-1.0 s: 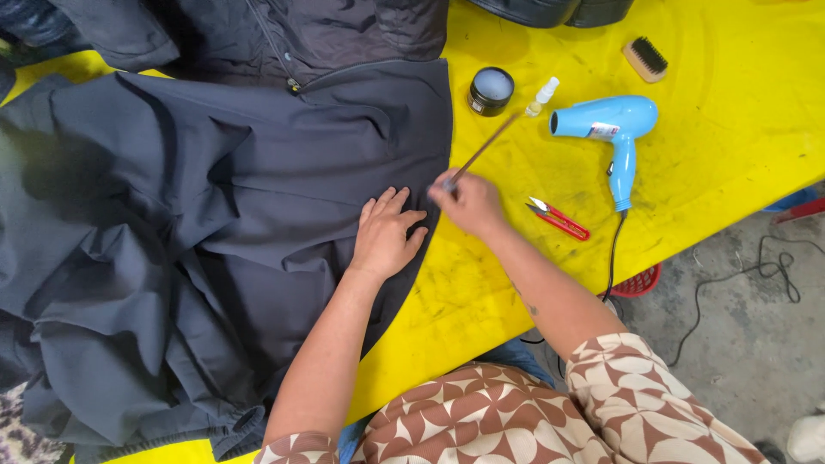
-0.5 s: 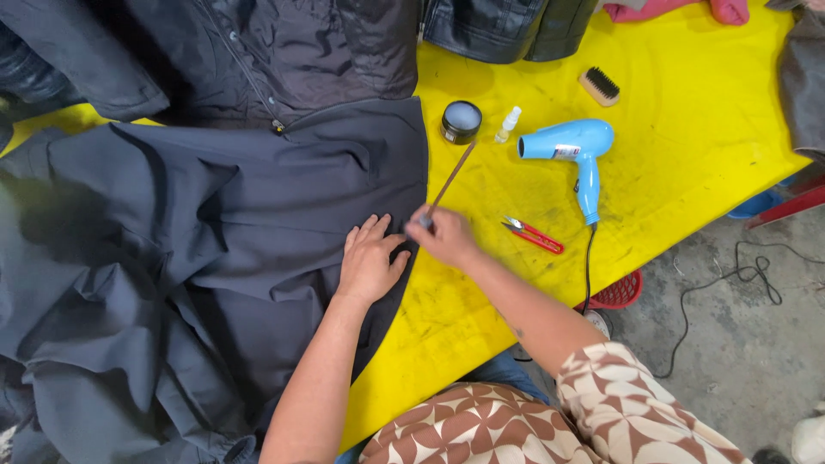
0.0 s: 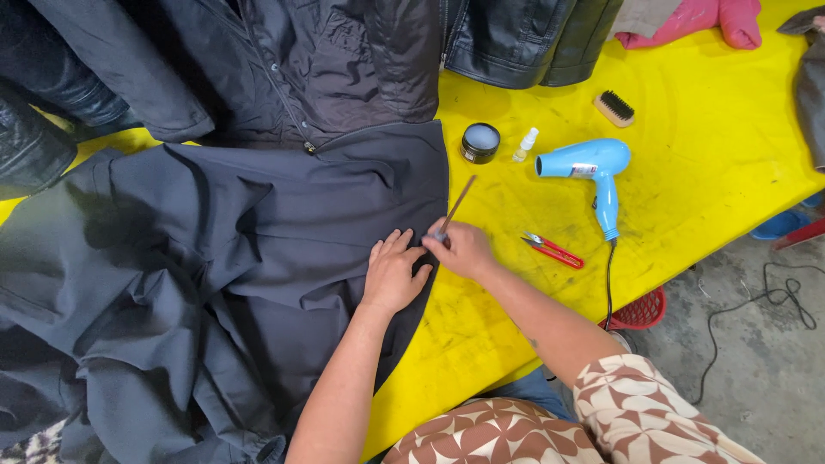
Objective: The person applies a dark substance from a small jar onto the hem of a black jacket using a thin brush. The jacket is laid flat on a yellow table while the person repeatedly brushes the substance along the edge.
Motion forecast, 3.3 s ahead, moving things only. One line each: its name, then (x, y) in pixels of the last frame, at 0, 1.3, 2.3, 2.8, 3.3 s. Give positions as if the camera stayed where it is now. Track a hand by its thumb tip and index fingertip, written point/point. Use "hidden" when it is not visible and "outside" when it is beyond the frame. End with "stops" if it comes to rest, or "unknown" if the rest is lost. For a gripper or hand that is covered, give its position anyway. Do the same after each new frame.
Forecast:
thin brown-handled brush: (456, 206) (460, 184) (452, 205) (454, 193) (457, 189)
left hand: (428, 268)/(424, 252) (430, 253)/(424, 229) (429, 248)/(419, 221) (433, 256)/(420, 222) (433, 256)/(420, 223)
right hand: (425, 237)/(435, 234) (427, 218)/(436, 214) (427, 235)/(432, 228) (429, 230)/(437, 228) (429, 227)/(435, 222)

